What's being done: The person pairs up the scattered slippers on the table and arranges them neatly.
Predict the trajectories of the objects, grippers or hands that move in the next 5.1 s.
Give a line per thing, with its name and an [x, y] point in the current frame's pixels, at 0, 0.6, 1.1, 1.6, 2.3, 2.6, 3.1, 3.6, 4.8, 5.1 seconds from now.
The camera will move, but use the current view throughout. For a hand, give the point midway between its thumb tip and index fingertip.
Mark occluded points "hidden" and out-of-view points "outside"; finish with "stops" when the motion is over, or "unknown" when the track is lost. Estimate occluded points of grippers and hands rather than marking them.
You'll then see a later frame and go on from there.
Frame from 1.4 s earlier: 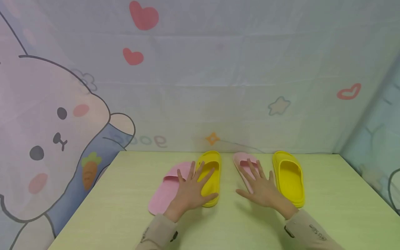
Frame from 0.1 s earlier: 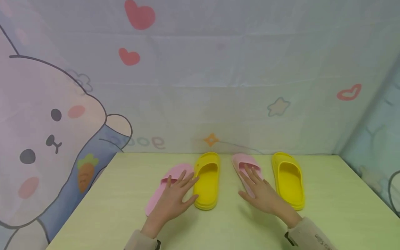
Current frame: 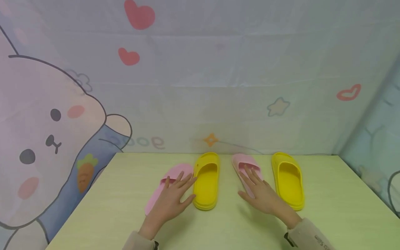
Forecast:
pink slipper: [249, 174] [249, 174] [249, 174] [249, 174] [251, 177] [252, 178] [252, 182] stops
left hand: [195, 182] [182, 186] [165, 195] [159, 202] [154, 209] [153, 213] [155, 218] [159, 219] [177, 196] [176, 200]
right hand: [236, 177] [240, 181] [246, 189] [248, 192] [251, 196] [251, 200] [252, 206] [251, 207] [243, 189] [243, 191]

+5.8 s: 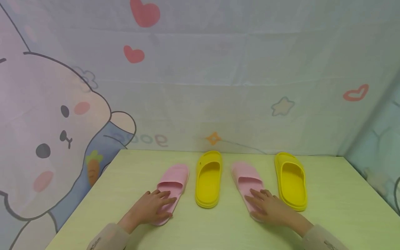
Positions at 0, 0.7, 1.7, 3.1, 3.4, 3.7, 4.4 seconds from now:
pink slipper: [170, 193] [166, 196] [164, 199] [155, 200] [152, 200] [149, 199] [147, 197]
pink slipper: [251, 190] [247, 199] [248, 216] [220, 227] [214, 228] [205, 227] [190, 222]
left hand: [175, 202] [171, 205] [166, 211] [157, 213] [155, 212] [153, 212] [148, 211]
right hand: [244, 199] [246, 213] [255, 235] [230, 243] [225, 244] [216, 244] [196, 243]

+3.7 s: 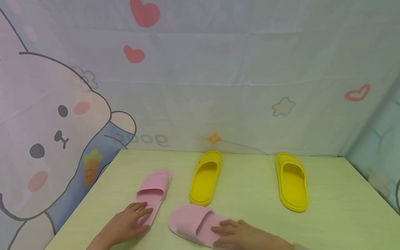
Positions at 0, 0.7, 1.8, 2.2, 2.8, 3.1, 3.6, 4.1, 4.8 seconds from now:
pink slipper: [149, 199] [147, 197] [144, 197] [144, 197] [144, 196] [145, 195] [147, 191] [149, 187] [152, 181]
pink slipper: [205, 227] [190, 223] [182, 218] [182, 218] [179, 212] [177, 208] [177, 204] [177, 195] [178, 185]
left hand: [153, 212] [148, 211] [143, 219] [142, 221] [144, 217] [144, 215] [148, 210] [149, 205] [150, 197]
right hand: [216, 244] [196, 244] [193, 242] [194, 242] [185, 236] [180, 233] [180, 226] [178, 216] [176, 206]

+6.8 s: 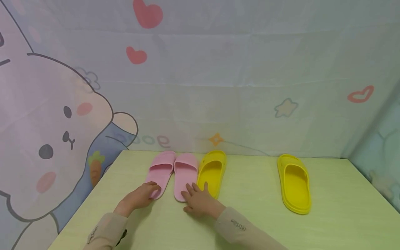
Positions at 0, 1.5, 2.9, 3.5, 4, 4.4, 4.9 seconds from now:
yellow slipper: [295, 184] [295, 184] [295, 184] [295, 183] [285, 183] [273, 182] [261, 182]
left hand: [159, 189] [187, 189] [205, 198] [206, 196] [205, 196] [206, 197] [210, 197]
right hand: [182, 196] [223, 191] [282, 192] [281, 196] [273, 197] [264, 197] [254, 196]

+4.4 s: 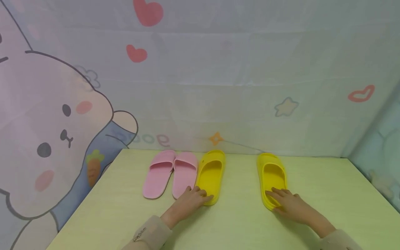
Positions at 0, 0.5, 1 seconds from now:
yellow slipper: [273, 181] [261, 181] [249, 178]
right hand: [264, 196] [254, 195] [243, 194]

